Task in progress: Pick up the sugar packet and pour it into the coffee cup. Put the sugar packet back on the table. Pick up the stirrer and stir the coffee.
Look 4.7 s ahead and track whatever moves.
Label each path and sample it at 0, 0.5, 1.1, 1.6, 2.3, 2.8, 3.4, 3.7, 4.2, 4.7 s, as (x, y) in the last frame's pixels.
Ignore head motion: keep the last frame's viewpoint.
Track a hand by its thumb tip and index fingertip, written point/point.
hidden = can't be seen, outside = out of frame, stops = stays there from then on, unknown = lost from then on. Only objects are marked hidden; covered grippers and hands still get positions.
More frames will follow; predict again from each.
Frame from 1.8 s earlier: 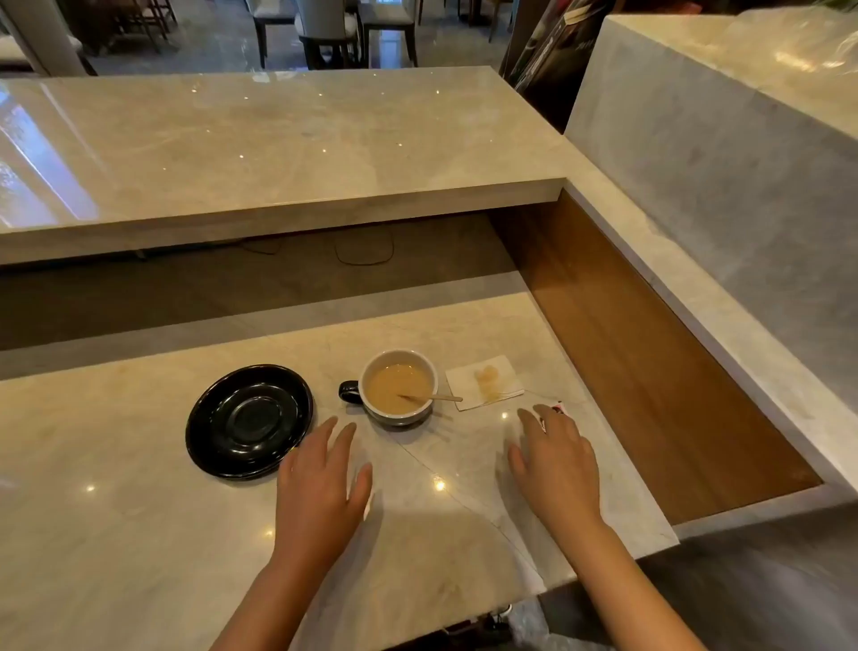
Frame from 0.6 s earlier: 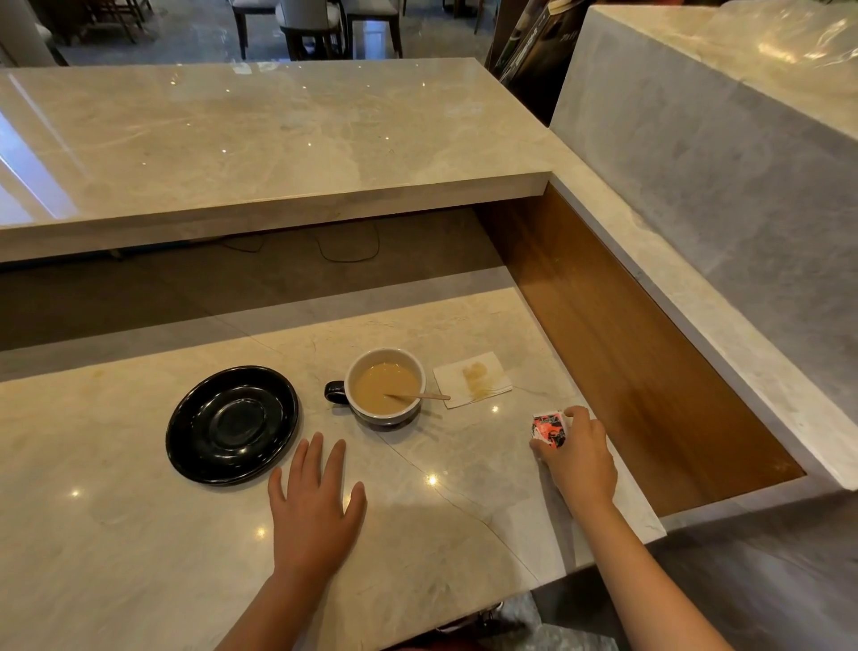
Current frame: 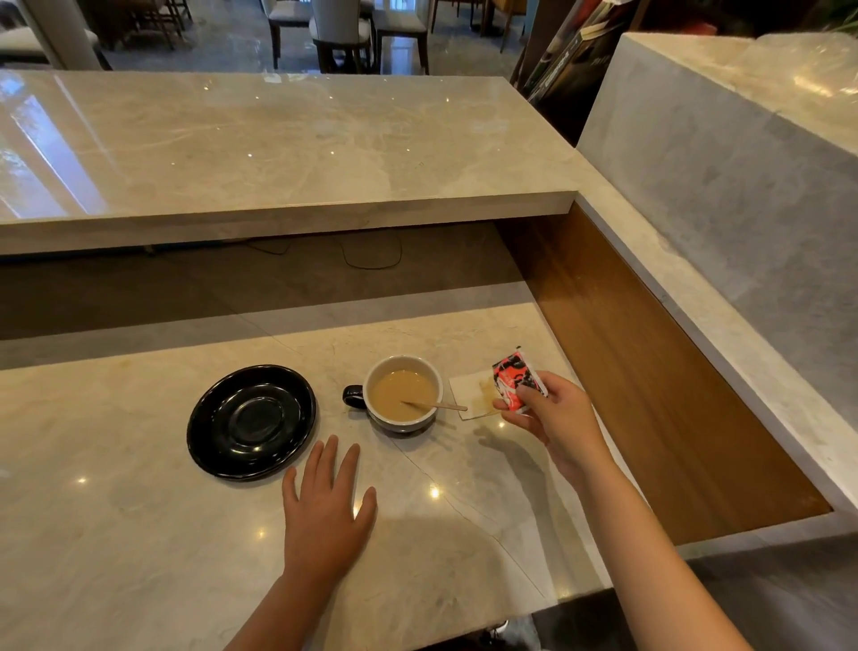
red and black sugar packet: (517, 380) (460, 360) (408, 352) (414, 356) (545, 408) (560, 440) (556, 432) stops
wooden stirrer: (434, 405) (434, 405) (434, 405) (434, 405) (434, 405) (434, 405) (434, 405) (434, 405) (427, 391) (408, 372)
right hand: (517, 392)/(506, 384) (477, 366)/(478, 361) (435, 350)/(431, 348) (439, 357)/(437, 355) (554, 432)/(559, 429) (571, 453)/(576, 468) (539, 468)/(553, 431) (508, 433)/(520, 408) (448, 386)/(447, 381) (427, 358)/(423, 347)

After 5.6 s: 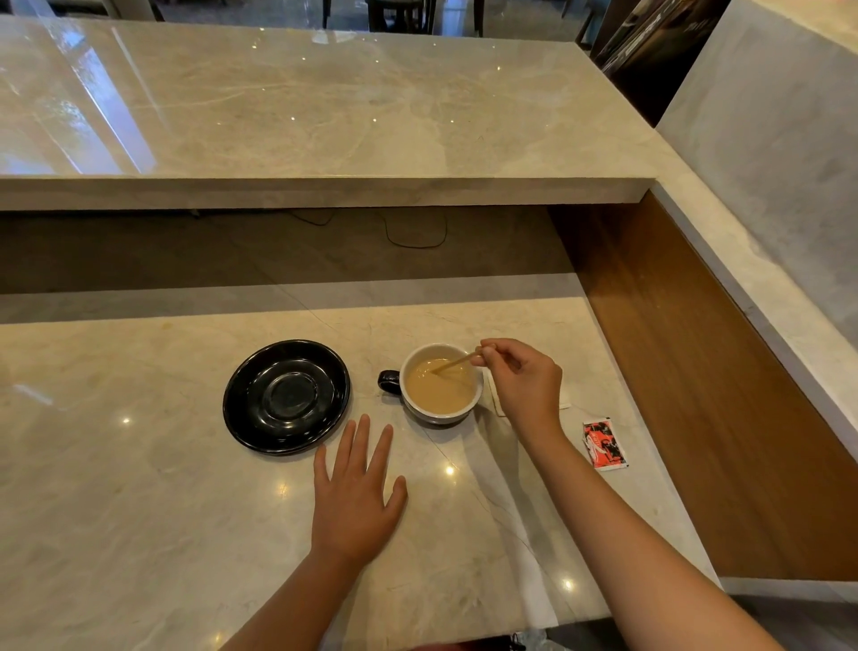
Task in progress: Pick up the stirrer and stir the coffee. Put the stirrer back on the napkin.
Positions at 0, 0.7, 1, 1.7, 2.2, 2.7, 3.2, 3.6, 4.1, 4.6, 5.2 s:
wooden stirrer: (457, 361) (450, 393) (453, 366) (457, 400) (472, 364) (462, 400) (479, 379) (505, 372) (555, 369) (542, 410) (537, 404)
right hand: (488, 350)/(482, 344) (473, 392)/(464, 385) (479, 360)/(469, 355) (486, 393)/(475, 387) (492, 361)/(485, 357) (488, 389)/(478, 384) (503, 376)/(493, 370) (554, 367)/(544, 361) (594, 380)/(588, 371) (572, 463)/(563, 444) (560, 488)/(553, 469)

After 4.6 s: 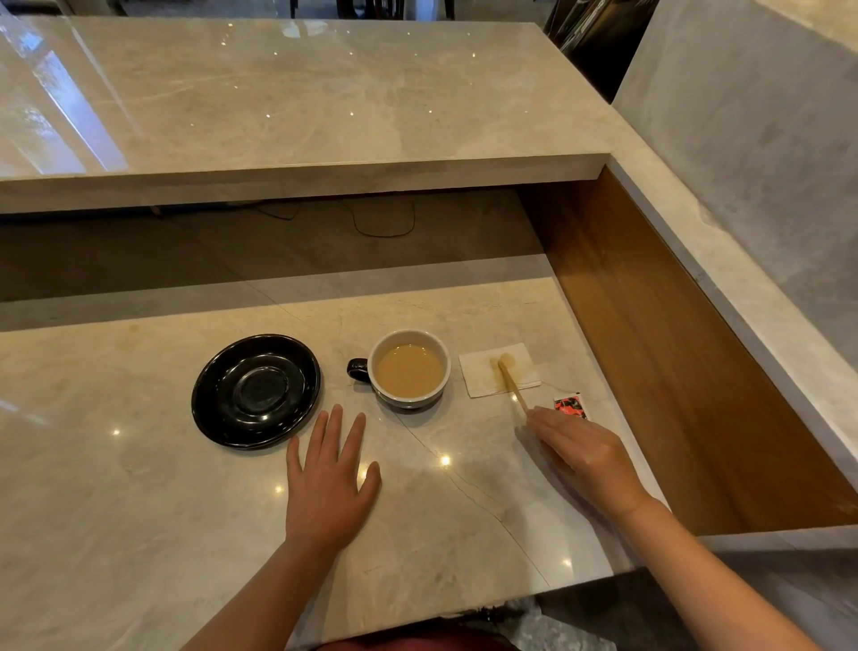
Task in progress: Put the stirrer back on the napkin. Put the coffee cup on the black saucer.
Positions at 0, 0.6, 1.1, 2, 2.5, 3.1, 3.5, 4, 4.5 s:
black and white coffee cup: (409, 369) (409, 369) (409, 369) (401, 373) (351, 357) (247, 370) stops
left hand: (373, 460)/(358, 414) (373, 459)/(356, 413) (374, 460)/(357, 414) (364, 476)/(352, 422) stops
right hand: (541, 437)/(532, 420) (529, 463)/(525, 446) (454, 414)/(455, 369) (397, 412)/(375, 337) (332, 397)/(321, 317) (241, 408)/(221, 337) (237, 415)/(220, 342) stops

